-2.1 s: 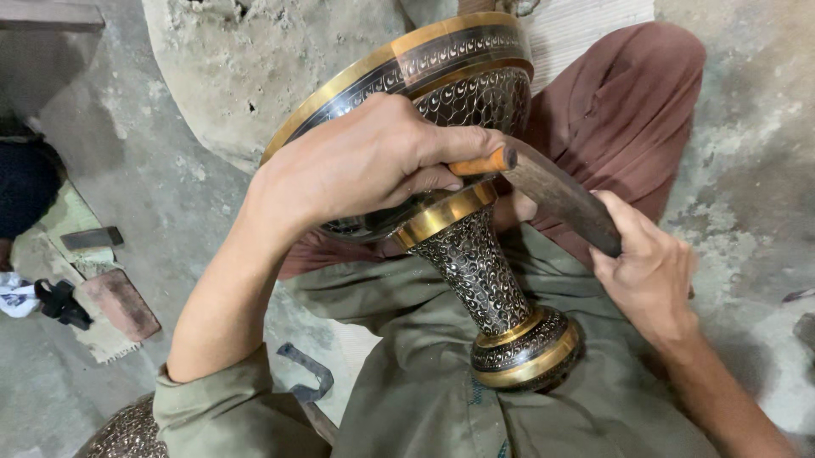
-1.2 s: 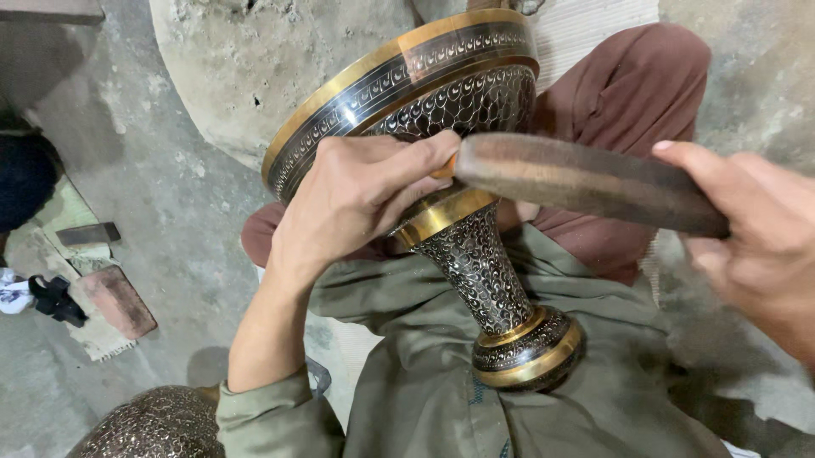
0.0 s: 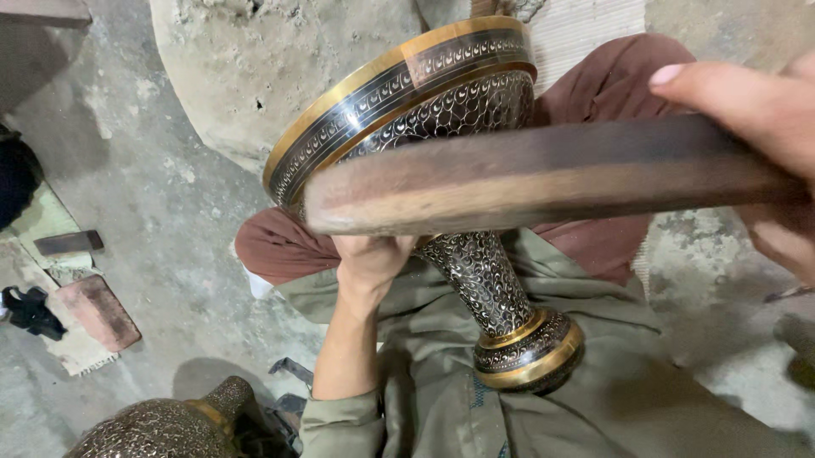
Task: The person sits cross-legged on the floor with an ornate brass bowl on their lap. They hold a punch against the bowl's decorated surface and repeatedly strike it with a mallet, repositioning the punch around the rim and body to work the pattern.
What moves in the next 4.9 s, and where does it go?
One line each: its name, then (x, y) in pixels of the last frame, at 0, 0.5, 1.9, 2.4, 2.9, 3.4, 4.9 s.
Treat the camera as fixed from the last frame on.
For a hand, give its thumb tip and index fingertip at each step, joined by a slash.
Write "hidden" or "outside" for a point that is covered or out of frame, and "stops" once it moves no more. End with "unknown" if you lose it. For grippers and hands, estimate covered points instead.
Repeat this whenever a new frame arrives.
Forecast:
ornate black and brass pedestal bowl: (433, 127) (433, 127) (405, 192) (384, 205) (380, 226) stops
orange-handled metal punch: (444, 179) (496, 168) (242, 154) (252, 159) (483, 106) (495, 122) (434, 156)
flat wooden mallet stick: (560, 176) (605, 195) (520, 240) (520, 240) (611, 204) (696, 159) (590, 134)
left hand: (421, 197)/(415, 186) (475, 187)/(506, 141) (248, 123)/(224, 101) (276, 129)/(245, 120) (482, 141)/(493, 80) (486, 149)/(515, 101) (449, 143)/(425, 139)
right hand: (710, 156)/(668, 87) (658, 227)/(677, 177) (493, 318)/(466, 238) (513, 258)/(534, 182) (605, 222)/(614, 168) (630, 179)/(667, 147) (807, 103)/(760, 14)

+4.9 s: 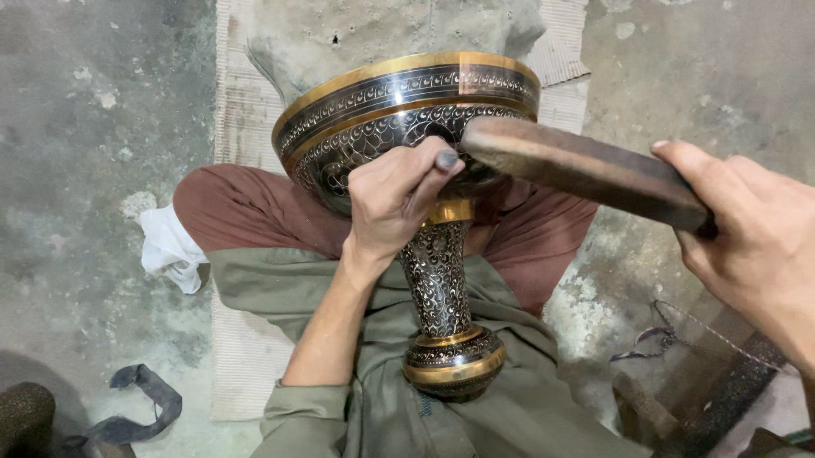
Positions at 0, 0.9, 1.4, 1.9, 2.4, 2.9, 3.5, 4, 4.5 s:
orange-handled metal punch: (441, 164) hidden hidden (461, 100) (485, 127) (493, 138) (467, 110) (442, 124) (418, 138)
flat wooden mallet stick: (592, 172) (547, 167) (599, 163) (608, 201) (547, 197) (585, 187) (628, 126) (576, 137) (571, 114)
left hand: (454, 159)/(443, 146) (433, 164)/(422, 149) (463, 155)/(469, 116) (469, 133)/(485, 88) (469, 154)/(505, 110) (475, 157)/(512, 122) (466, 132)/(471, 79) (446, 136)/(432, 107) (447, 133)/(424, 120)
right hand: (679, 207)/(671, 143) (675, 157)/(623, 115) (657, 199)/(655, 147) (572, 249)/(598, 203) (540, 252)/(561, 201) (583, 226)/(621, 188) (666, 182)/(673, 108) (683, 152)/(657, 88) (680, 143)/(642, 83)

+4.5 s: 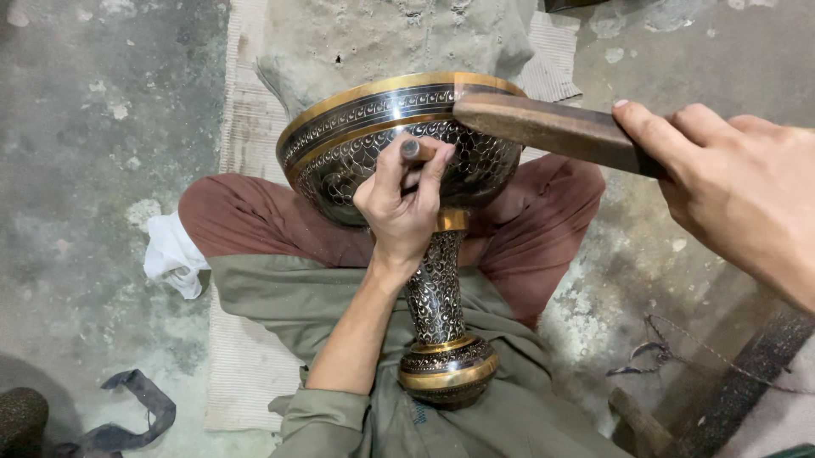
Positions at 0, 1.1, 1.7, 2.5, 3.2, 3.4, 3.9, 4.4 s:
orange-handled metal punch: (416, 151) (459, 124) (489, 115) (491, 118) (440, 115) (434, 119) (419, 130) (472, 102)
flat wooden mallet stick: (560, 131) (582, 131) (541, 190) (623, 155) (587, 88) (552, 135) (550, 108) (547, 185)
left hand: (444, 148)/(422, 134) (463, 145)/(463, 98) (477, 144)/(509, 94) (476, 141)/(504, 99) (446, 134)/(443, 91) (432, 138)/(422, 106) (436, 141)/(418, 118) (462, 132)/(479, 69)
right hand: (666, 161)/(629, 104) (668, 176)/(656, 110) (552, 255)/(564, 198) (603, 210)/(633, 163) (659, 151)/(656, 73) (662, 140)/(638, 82) (644, 154)/(639, 97) (553, 244)/(570, 197)

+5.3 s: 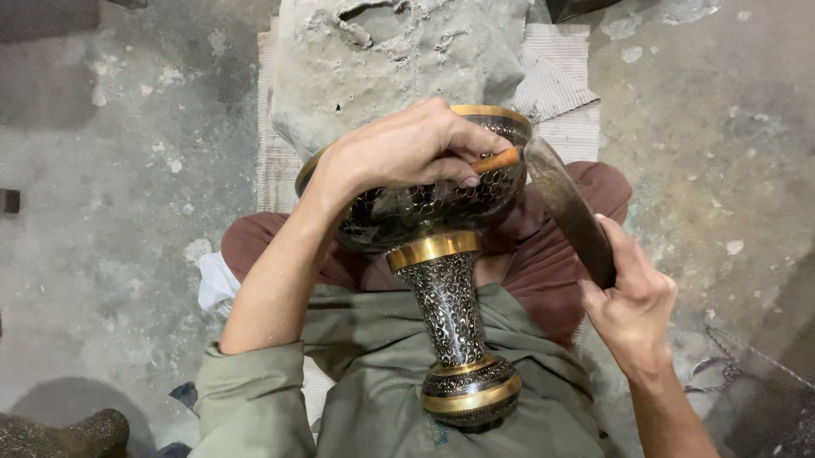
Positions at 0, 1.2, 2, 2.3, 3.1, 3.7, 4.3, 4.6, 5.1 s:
orange-handled metal punch: (494, 162) (462, 125) (425, 129) (426, 124) (479, 153) (448, 116) (459, 120) (422, 138) (414, 151)
flat wooden mallet stick: (570, 214) (585, 113) (592, 112) (571, 139) (641, 170) (569, 186) (609, 65) (566, 98) (521, 108)
left hand: (475, 176)/(509, 139) (464, 147)/(459, 103) (442, 143)/(423, 106) (443, 145)/(425, 103) (471, 172)/(487, 132) (448, 145)/(445, 93) (461, 145)/(450, 101) (441, 151)/(418, 118) (434, 153)/(411, 144)
right hand: (582, 255)/(612, 213) (675, 139)/(657, 68) (675, 152)/(648, 75) (647, 179)/(628, 121) (630, 216)/(650, 167) (624, 232)/(611, 178) (702, 125)/(663, 48) (696, 91)/(640, 25) (633, 80)/(556, 29)

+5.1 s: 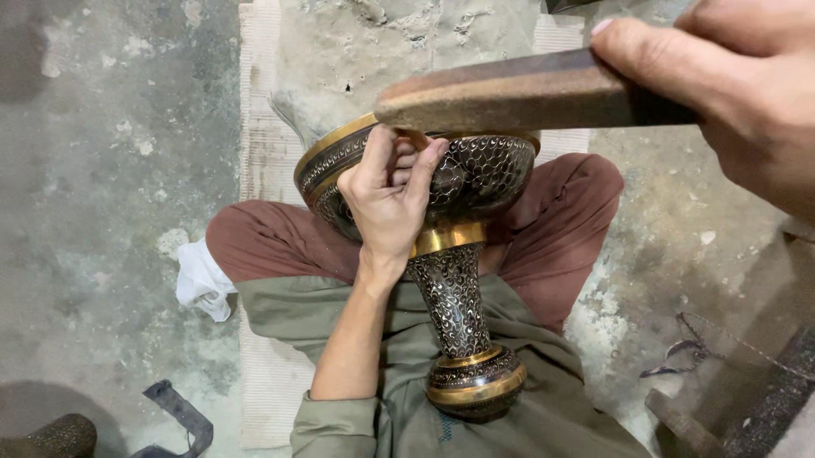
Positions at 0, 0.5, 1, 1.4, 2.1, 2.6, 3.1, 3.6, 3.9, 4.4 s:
orange-handled metal punch: (416, 137) (465, 124) (421, 118) (426, 129) (455, 128) (441, 137) (409, 163) (463, 158) (471, 164) (420, 185)
flat wooden mallet stick: (541, 95) (630, 97) (576, 180) (572, 110) (572, 180) (540, 220) (572, 238) (585, 185) (613, 162) (553, 181)
left hand: (437, 140)/(414, 130) (465, 150)/(468, 103) (440, 139)/(424, 85) (440, 140)/(420, 102) (463, 156)/(458, 103) (440, 166)/(445, 116) (422, 185)/(412, 146) (459, 181)/(473, 134) (462, 184)/(473, 142) (435, 185)/(418, 160)
right hand: (655, 71)/(587, 13) (674, 176)/(669, 109) (623, 224)/(623, 165) (672, 133)/(653, 60) (596, 240)/(604, 191) (547, 268)/(564, 226) (536, 268)/(555, 236) (602, 241)/(616, 185) (648, 212)/(653, 161) (669, 199)/(632, 138)

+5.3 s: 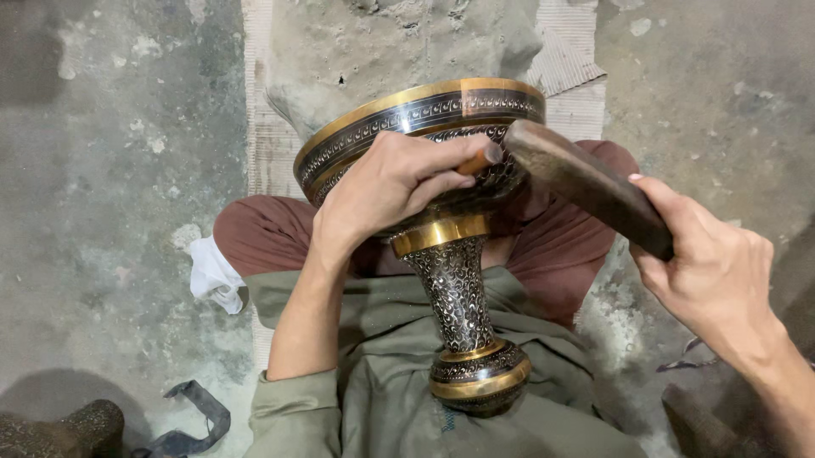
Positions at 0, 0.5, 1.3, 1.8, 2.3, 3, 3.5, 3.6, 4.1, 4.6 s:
orange-handled metal punch: (478, 160) (472, 161) (275, 177) (282, 164) (284, 162) (440, 150) (453, 150) (448, 160) (446, 160) (443, 167)
flat wooden mallet stick: (590, 187) (706, 176) (532, 249) (532, 249) (532, 249) (580, 192) (602, 136) (579, 155) (594, 143) (623, 142)
left hand: (471, 184)/(492, 140) (467, 185)/(474, 153) (286, 164)/(287, 158) (283, 143)/(288, 135) (298, 155)/(298, 150) (454, 163)/(443, 127) (456, 168)/(454, 143) (457, 169)/(455, 147) (455, 173)/(442, 172) (450, 180)/(439, 163)
right hand: (641, 235)/(638, 176) (659, 211)/(676, 157) (516, 280)/(541, 238) (461, 299)/(439, 277) (511, 265)/(552, 223) (564, 252)/(581, 227) (639, 206)/(645, 167) (660, 191)/(655, 154) (680, 177)/(670, 147) (683, 195)/(668, 161)

